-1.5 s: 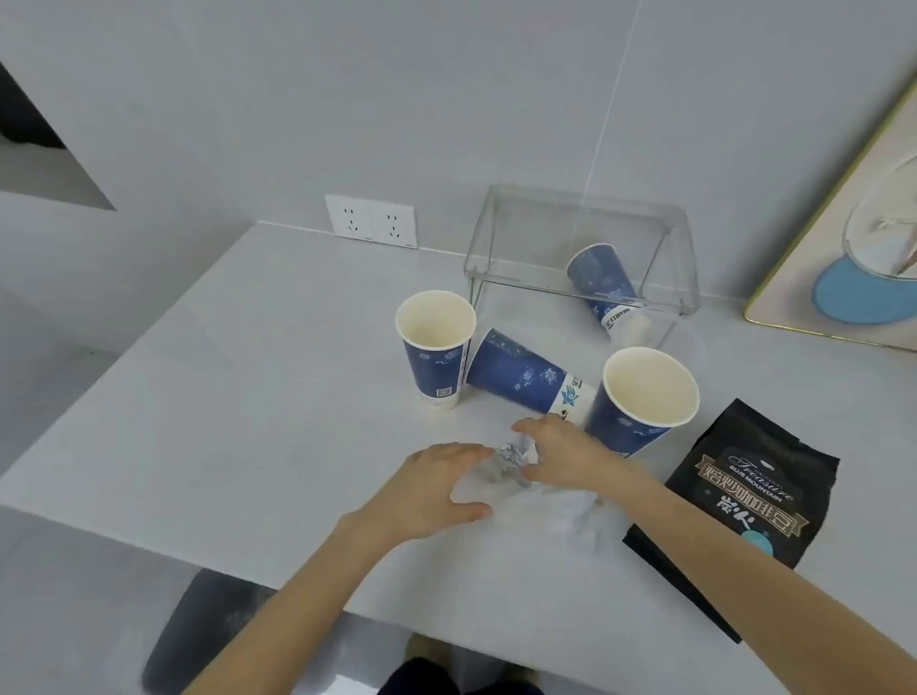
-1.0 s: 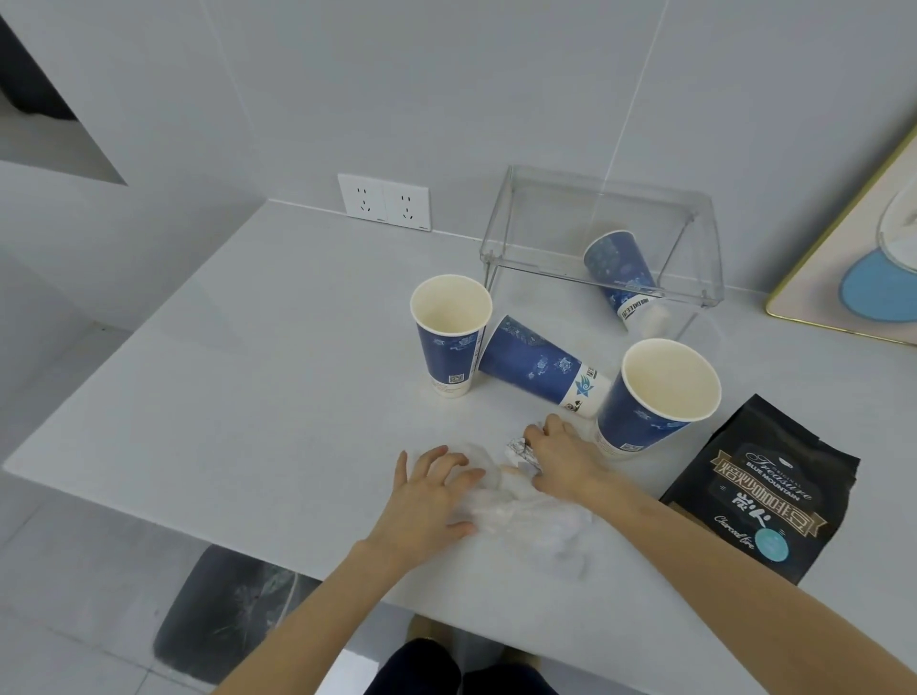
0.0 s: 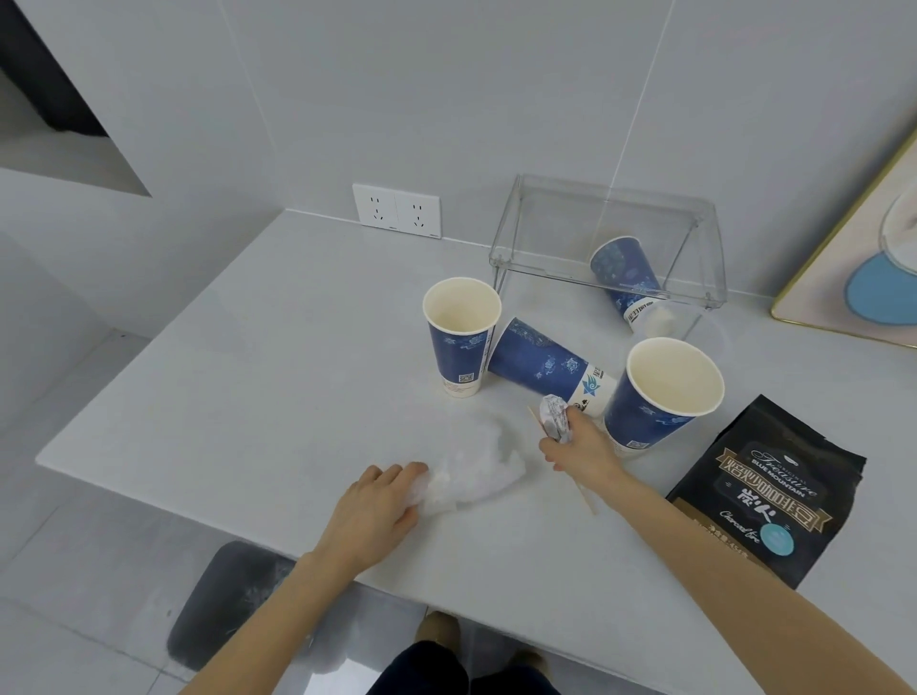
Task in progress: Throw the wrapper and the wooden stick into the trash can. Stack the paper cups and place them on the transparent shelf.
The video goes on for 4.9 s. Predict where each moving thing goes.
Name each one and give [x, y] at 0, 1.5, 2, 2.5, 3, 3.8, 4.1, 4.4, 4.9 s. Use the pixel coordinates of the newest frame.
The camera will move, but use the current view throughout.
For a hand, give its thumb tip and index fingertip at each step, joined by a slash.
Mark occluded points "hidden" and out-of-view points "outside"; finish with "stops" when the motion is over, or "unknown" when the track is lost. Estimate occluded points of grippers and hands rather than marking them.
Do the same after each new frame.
clear plastic wrapper: [467, 474] [3, 686] [113, 672] [238, 634] [265, 611] [265, 611] [265, 611] [265, 611] hidden
crumpled wrapper and wooden stick: [555, 421] [119, 574] [190, 581] [266, 598] [263, 628] [263, 628] [263, 628] [263, 628] hidden
left hand: [410, 498]/[421, 466] outside [65, 691]/[76, 694] [205, 636]/[208, 645] [209, 632]/[204, 637] [20, 671]/outside outside outside [288, 378]/[260, 309]
right hand: [541, 442]/[542, 427] [79, 602]/[85, 611] [168, 593]/[178, 596] [248, 607]/[263, 598] [249, 615]/[258, 596] [71, 654]/[68, 597] [7, 595]/[8, 525] [55, 516]/[55, 444] [322, 392]/[322, 323]

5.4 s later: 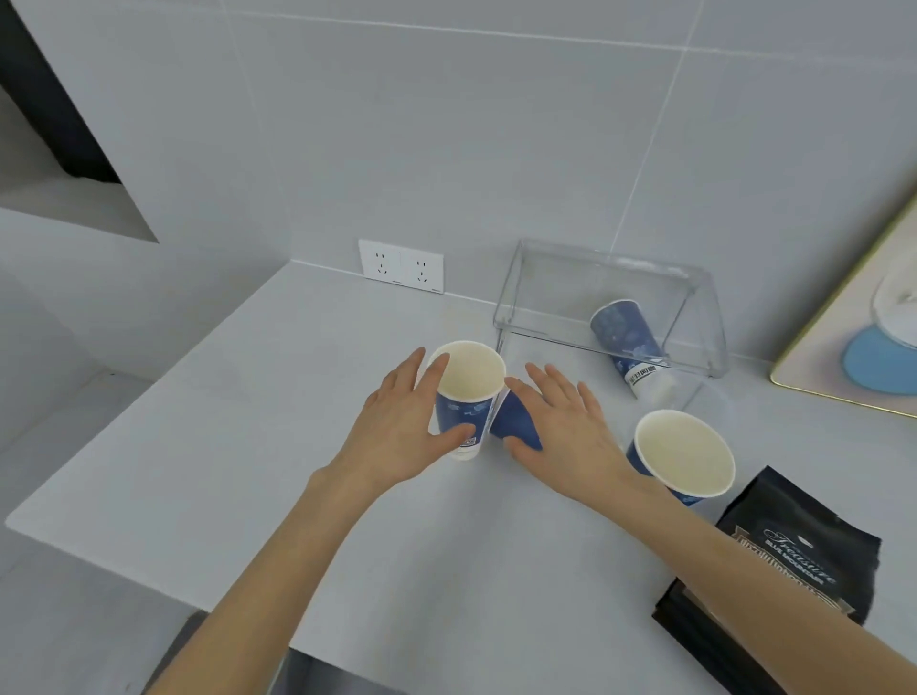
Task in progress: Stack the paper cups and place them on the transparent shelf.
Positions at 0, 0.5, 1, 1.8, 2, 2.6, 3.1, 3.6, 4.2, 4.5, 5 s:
blue paper cup: [466, 400] [472, 402] [459, 400] [453, 419] [450, 420] [461, 392] [532, 247] [549, 224] [554, 216] stops
blue paper cup: [516, 420] [534, 424] [533, 383] [455, 363] [453, 372] [463, 343] [541, 182] [558, 172] [566, 166] stops
left hand: [472, 420]/[446, 342] [488, 405]/[465, 338] [467, 407]/[446, 331] [470, 412]/[442, 341] [466, 411]/[441, 340] [453, 370]/[440, 336] [528, 218]/[510, 196] [550, 204]/[534, 181] [539, 219]/[526, 181] [567, 266]/[573, 217] [652, 453]/[665, 385]
right hand: [506, 427]/[506, 367] [511, 426]/[509, 372] [531, 374]/[540, 328] [468, 391]/[489, 321] [465, 400]/[498, 333] [483, 379]/[494, 346] [558, 226]/[568, 202] [572, 210]/[580, 186] [587, 245]/[596, 213] [616, 286]/[606, 257] [674, 423]/[657, 399]

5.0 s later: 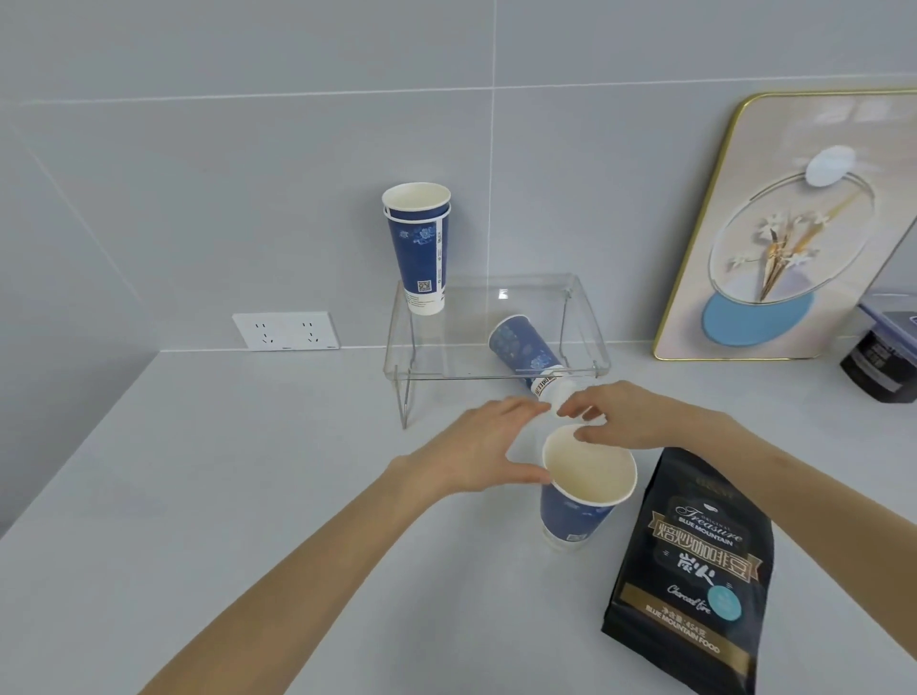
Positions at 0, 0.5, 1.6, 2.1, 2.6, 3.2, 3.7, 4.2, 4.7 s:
blue paper cup: [585, 486] [576, 482] [412, 456] [411, 438] [412, 426] [413, 423] [403, 439] [392, 459] [401, 471]
blue paper cup: [530, 357] [530, 357] [530, 357] [530, 357] [530, 357] [508, 362] [473, 438] [493, 434] [443, 336]
left hand: [554, 476]/[553, 403] [554, 484]/[547, 451] [418, 472]/[380, 402] [416, 456]/[385, 390] [416, 450]/[389, 378] [416, 449]/[391, 379] [408, 462]/[380, 393] [397, 482]/[364, 411] [410, 480]/[380, 410]
right hand: [573, 435]/[554, 414] [560, 419]/[556, 415] [450, 405]/[436, 413] [484, 426]/[502, 387] [520, 402]/[545, 356] [522, 407]/[539, 376] [464, 481]/[499, 462] [462, 494]/[490, 456] [394, 422]/[431, 376]

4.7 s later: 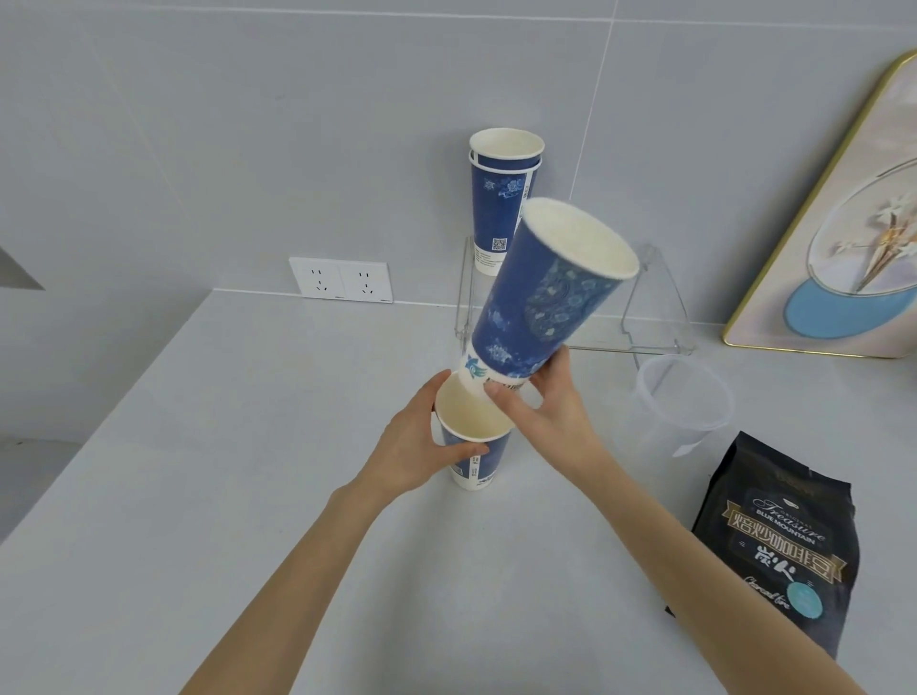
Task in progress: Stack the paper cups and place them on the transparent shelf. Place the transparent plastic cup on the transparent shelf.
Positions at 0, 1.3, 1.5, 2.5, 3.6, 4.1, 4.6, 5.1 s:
blue paper cup: [474, 433] [476, 425] [483, 375] [569, 241] [566, 217] stops
blue paper cup: [545, 298] [479, 372] [487, 314] [580, 182] [576, 163] stops
transparent plastic cup: [673, 411] [673, 411] [673, 411] [673, 411] [673, 411] [673, 411] [673, 411] [655, 430]
left hand: [486, 443]/[455, 369] [463, 405]/[460, 376] [471, 343]/[466, 303] [565, 221]/[565, 164] [562, 220]/[563, 165] [635, 362]/[632, 291] [679, 443]/[628, 379] [662, 432]/[620, 381]
right hand: [482, 384]/[521, 339] [517, 391]/[510, 375] [526, 330]/[521, 310] [596, 201]/[598, 188] [604, 234]/[611, 165] [672, 360]/[666, 307] [708, 433]/[714, 372] [680, 440]/[686, 384]

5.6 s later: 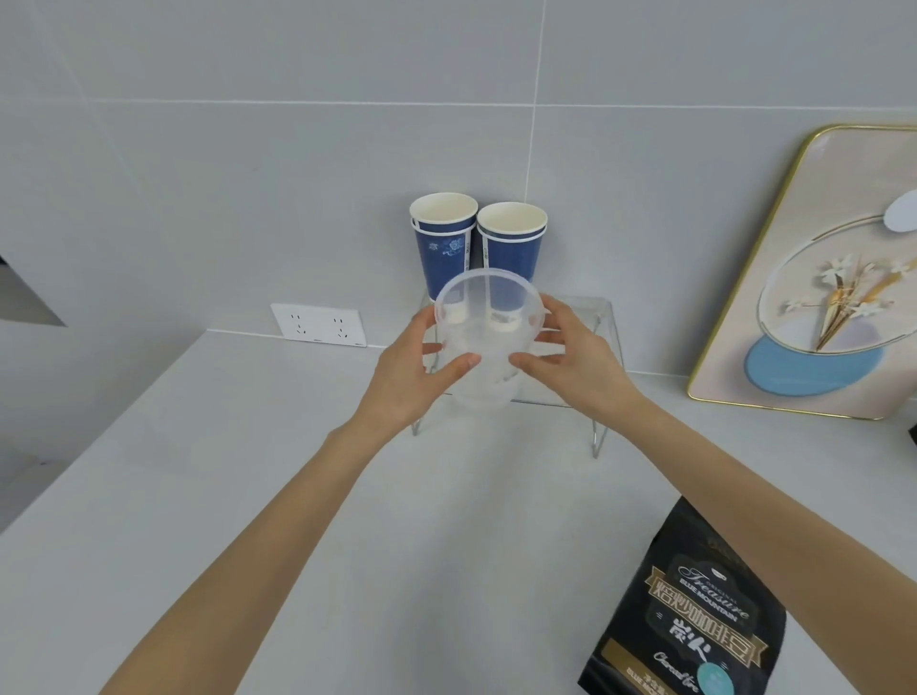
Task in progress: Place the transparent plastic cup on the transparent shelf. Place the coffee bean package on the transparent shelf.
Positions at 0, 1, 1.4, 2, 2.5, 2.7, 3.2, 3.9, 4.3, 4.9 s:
transparent plastic cup: [486, 337] [439, 308] stops
black coffee bean package: [692, 619] [692, 619] [692, 619] [692, 619] [691, 635] [690, 619] [606, 520] [534, 499] [550, 403] [586, 266]
left hand: [478, 349]/[449, 299] [423, 334]/[399, 302] [498, 396]/[483, 358] [680, 570]/[639, 524] [683, 587]/[645, 553] [663, 557]/[627, 526] [546, 485]/[559, 496] [514, 530]/[485, 491] [519, 430]/[489, 403] [552, 296]/[530, 283]
right hand: [506, 350]/[531, 289] [465, 328]/[489, 275] [574, 398]/[573, 353] [740, 536]/[737, 505] [739, 530]/[736, 531] [715, 495]/[711, 492] [625, 424]/[620, 414] [546, 537]/[561, 487] [567, 434]/[581, 397] [594, 303]/[613, 283]

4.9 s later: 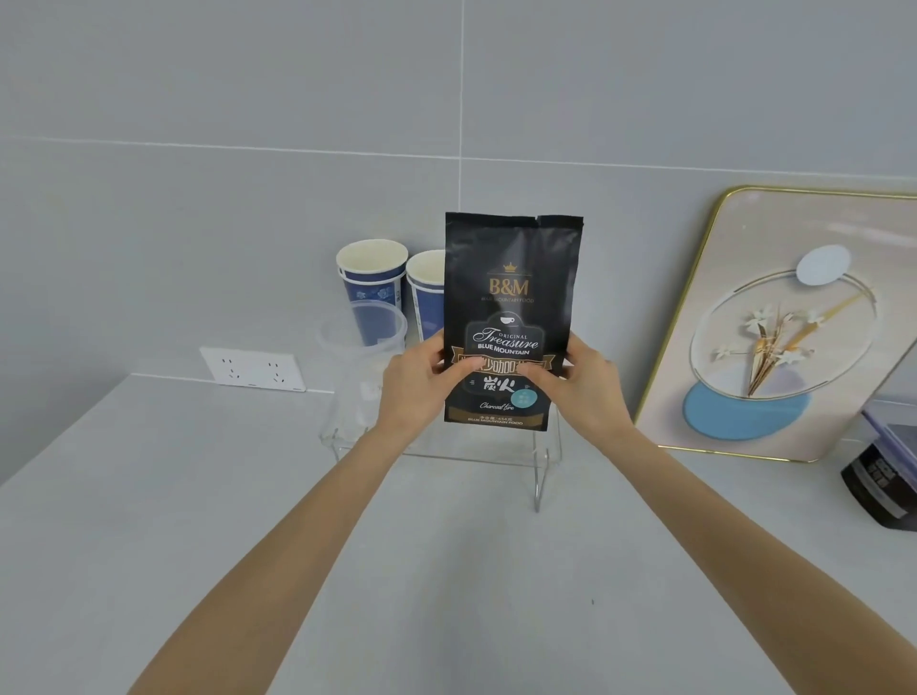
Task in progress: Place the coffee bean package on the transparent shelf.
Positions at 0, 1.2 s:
black coffee bean package: [506, 322] [519, 302]
left hand: [477, 351]/[457, 335] [491, 368]/[471, 337]
right hand: [519, 358]/[541, 336] [534, 333]/[549, 317]

